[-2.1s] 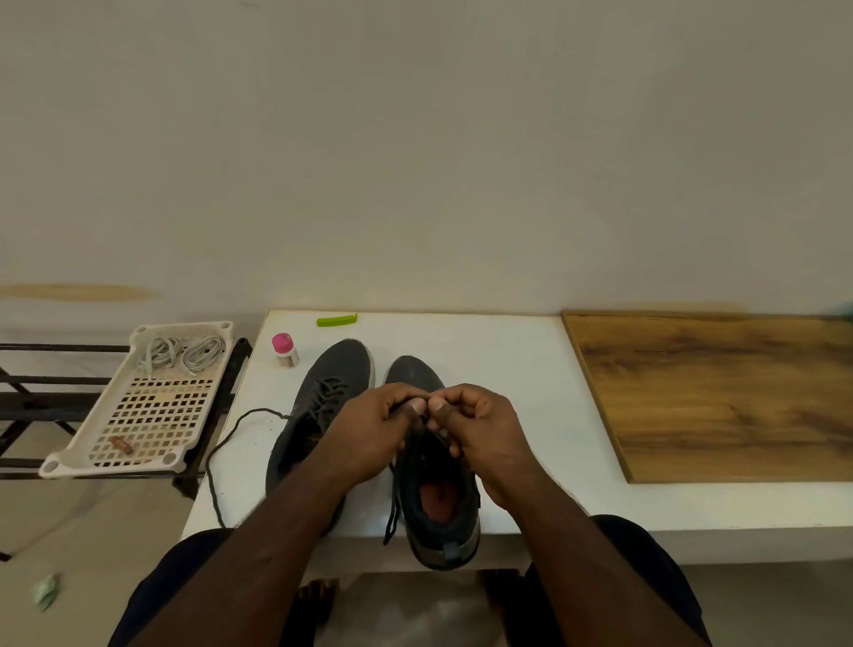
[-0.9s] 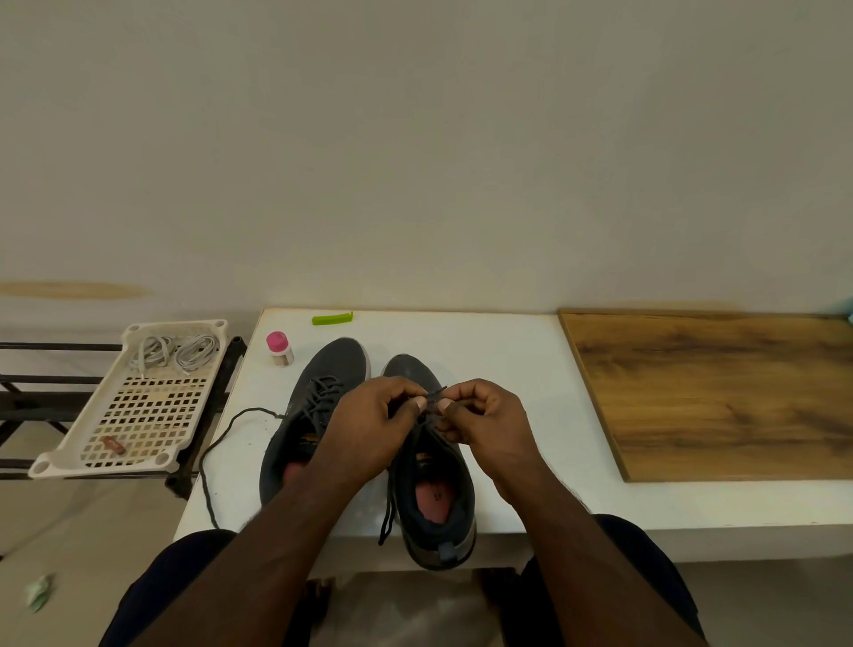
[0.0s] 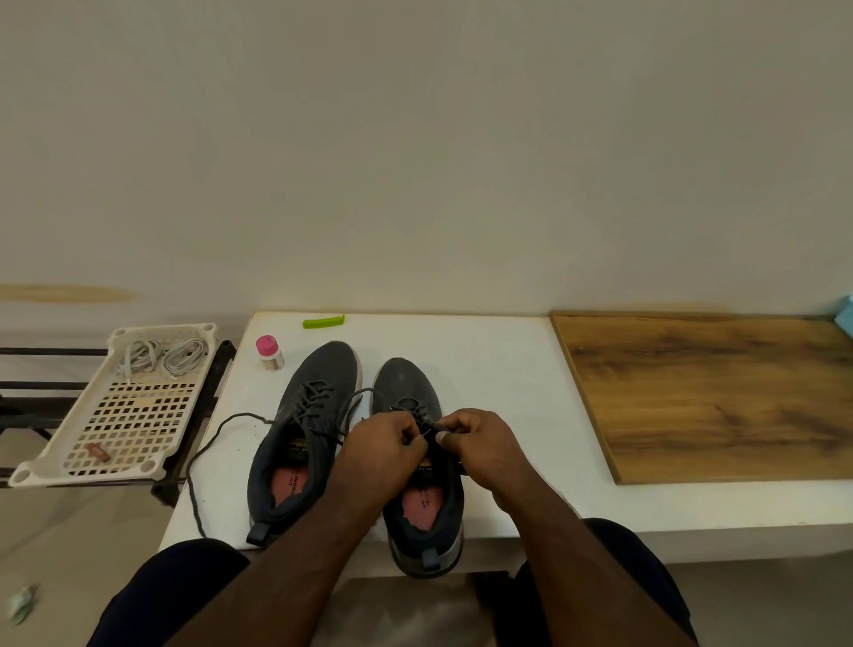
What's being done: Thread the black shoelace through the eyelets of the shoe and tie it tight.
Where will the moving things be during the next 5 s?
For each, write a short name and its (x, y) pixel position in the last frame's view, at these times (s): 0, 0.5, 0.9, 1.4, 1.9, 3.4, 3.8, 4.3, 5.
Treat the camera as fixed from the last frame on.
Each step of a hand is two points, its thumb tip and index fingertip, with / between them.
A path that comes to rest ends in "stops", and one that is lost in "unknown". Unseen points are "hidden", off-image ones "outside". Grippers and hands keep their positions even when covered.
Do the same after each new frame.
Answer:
black shoelace: (417, 422) (415, 418) (415, 419) (417, 417) (423, 414) (432, 412) (432, 414) (438, 411) (461, 401)
left hand: (421, 435)/(419, 445) (418, 435)/(423, 445) (417, 432)/(422, 446) (418, 428)/(428, 438) (428, 443)/(442, 416) (424, 448)/(450, 409) (422, 448)/(445, 414) (422, 450)/(443, 414) (412, 426)/(420, 403)
right hand: (437, 435)/(431, 432) (442, 429)/(432, 428) (444, 427)/(432, 432) (439, 425)/(432, 429) (443, 417)/(439, 421) (447, 397)/(440, 401) (450, 395)/(445, 403) (464, 380)/(452, 383) (494, 363)/(475, 370)

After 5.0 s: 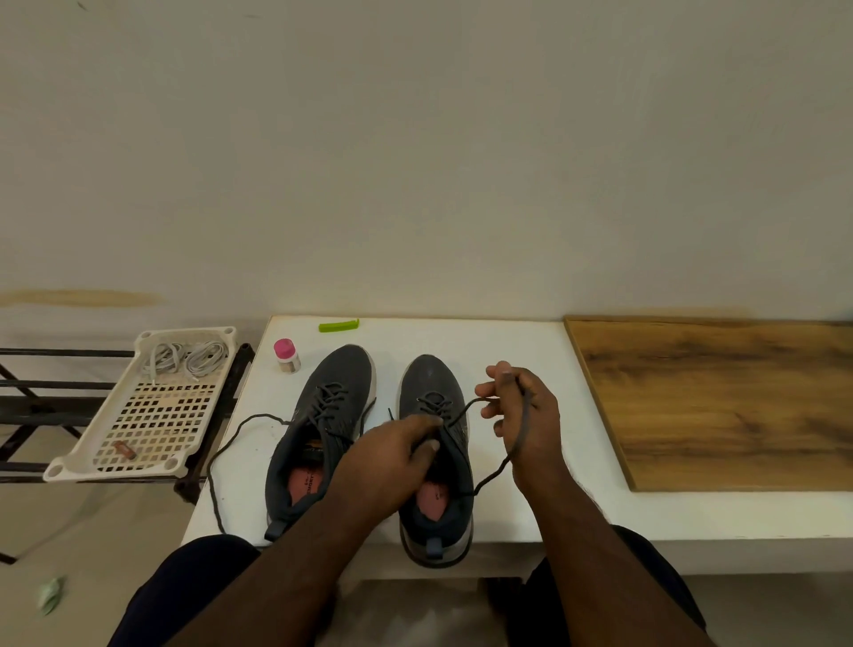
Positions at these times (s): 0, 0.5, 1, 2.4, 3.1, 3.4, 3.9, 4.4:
black shoelace: (473, 404) (485, 405) (454, 389) (425, 426) (421, 421) (419, 424) (395, 441) (389, 435)
left hand: (425, 429)/(432, 406) (433, 404)/(431, 406) (411, 417)/(426, 426) (407, 443)/(411, 449) (406, 433)/(412, 436) (405, 432)/(411, 436) (349, 382)/(361, 389) (345, 386)/(351, 402)
right hand: (507, 367)/(487, 374) (504, 321)/(508, 327) (499, 381)/(505, 359) (434, 445)/(438, 455) (430, 435)/(432, 447) (437, 427)/(442, 418) (399, 503)/(400, 447) (399, 505)/(401, 449)

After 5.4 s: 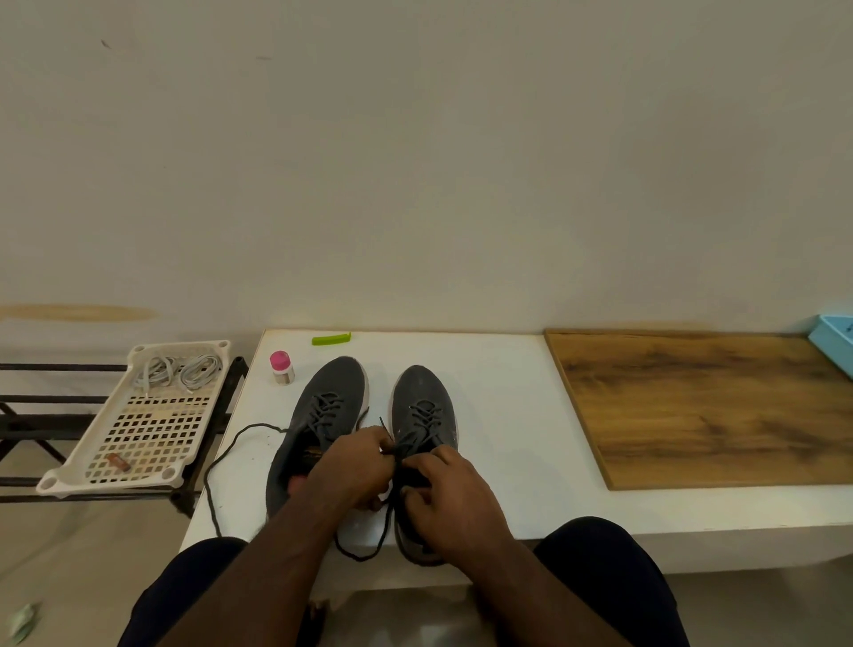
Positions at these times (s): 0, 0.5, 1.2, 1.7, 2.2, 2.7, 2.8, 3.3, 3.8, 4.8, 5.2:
black shoelace: (403, 444) (404, 443) (447, 415) (429, 420) (417, 424) (424, 426) (424, 425) (425, 426) (425, 426) (435, 427) (438, 427)
left hand: (386, 455)/(390, 451) (390, 438)/(384, 449) (434, 455)/(437, 448) (426, 407)/(435, 394) (398, 396)/(414, 390) (428, 443)/(427, 446) (428, 443)/(425, 447) (432, 442)/(430, 450) (431, 441)/(430, 449) (428, 455)/(397, 408) (427, 456)/(395, 408)
right hand: (408, 483)/(400, 463) (414, 478)/(405, 459) (455, 405)/(437, 401) (408, 439)/(393, 445) (454, 427)/(449, 416) (446, 446)/(441, 449) (448, 446)/(444, 451) (448, 446)/(444, 450) (447, 447)/(444, 452) (451, 427)/(450, 441) (451, 428)/(451, 440)

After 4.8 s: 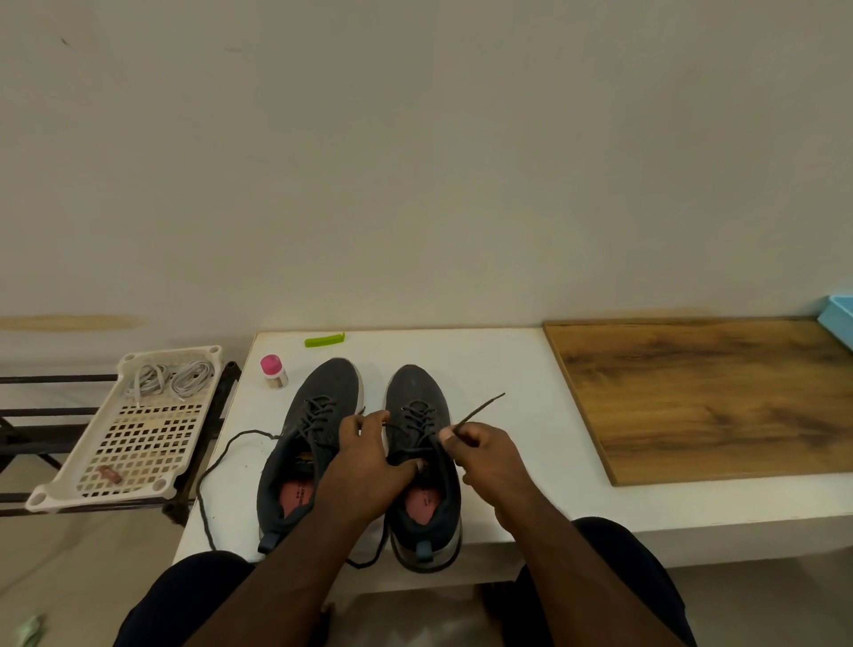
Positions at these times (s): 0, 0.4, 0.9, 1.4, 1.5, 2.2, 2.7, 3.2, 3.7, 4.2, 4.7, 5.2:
black shoelace: (429, 428) (432, 429) (426, 430) (424, 430) (426, 430) (424, 434) (424, 430) (424, 421) (429, 389) (420, 435) (420, 431) (420, 427)
left hand: (422, 458)/(389, 410) (421, 459)/(388, 410) (419, 452)/(396, 440) (412, 442)/(395, 455) (413, 443)/(396, 456) (362, 322)/(371, 327) (342, 273)/(383, 265) (413, 226)/(421, 225) (434, 223)/(444, 228) (359, 412)/(369, 424) (387, 427)/(397, 411) (405, 425)/(414, 430)
right hand: (445, 429)/(445, 443) (445, 429)/(445, 441) (451, 429)/(449, 439) (458, 436)/(456, 440) (458, 438)/(456, 442) (483, 302)/(474, 304) (470, 250)/(464, 236) (446, 245)/(448, 238) (435, 246)/(454, 228) (494, 429)/(476, 416) (462, 427)/(447, 412) (440, 429)/(426, 417)

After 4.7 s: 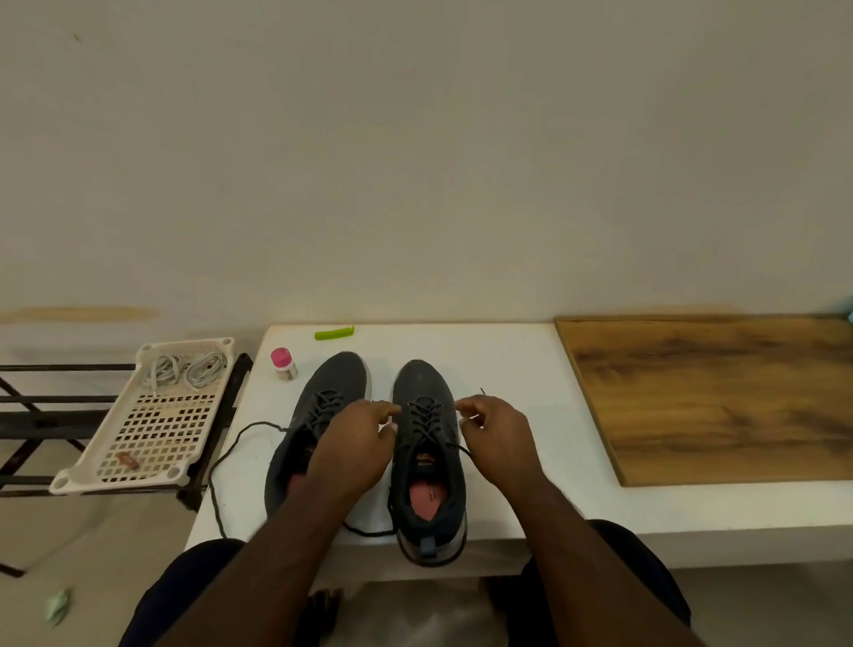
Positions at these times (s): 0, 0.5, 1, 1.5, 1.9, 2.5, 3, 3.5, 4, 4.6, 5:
left hand: (393, 422)/(403, 406) (411, 421)/(419, 426) (405, 423)/(418, 425) (403, 417)/(416, 411) (408, 409)/(421, 405) (408, 419)/(420, 414) (407, 416)/(415, 415) (405, 419)/(413, 409) (407, 424)/(417, 416) (407, 425)/(416, 427) (408, 445)/(406, 445)
right hand: (468, 424)/(453, 408) (445, 425)/(432, 413) (445, 419)/(431, 411) (440, 412)/(432, 413) (445, 412)/(436, 408) (445, 413)/(436, 409) (446, 413)/(435, 408) (442, 430)/(432, 424) (439, 428)/(433, 427) (436, 425)/(433, 425) (442, 445)/(443, 441)

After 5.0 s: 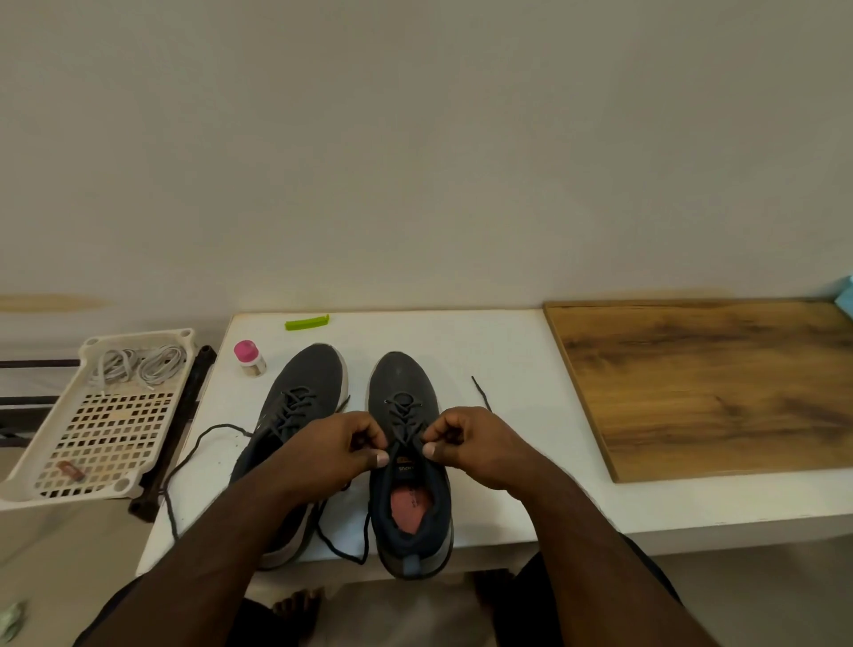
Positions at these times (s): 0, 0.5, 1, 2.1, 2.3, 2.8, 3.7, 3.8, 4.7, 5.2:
black shoelace: (404, 428) (402, 427) (403, 428) (398, 475) (400, 464) (400, 404) (404, 419) stops
left hand: (386, 451)/(385, 451) (376, 449)/(375, 453) (370, 448)/(371, 453) (360, 294)/(393, 280) (373, 233)/(401, 240) (381, 200)/(410, 197) (387, 423)/(402, 410) (387, 419)/(403, 408) (385, 416)/(392, 421) (382, 413)/(391, 416)
right hand: (424, 449)/(426, 444) (434, 451)/(434, 452) (436, 440)/(440, 448) (461, 253)/(438, 248) (440, 219)/(427, 215) (392, 234)/(419, 203) (424, 432)/(403, 423) (420, 434)/(401, 430) (423, 419)/(412, 415) (418, 413)/(406, 408)

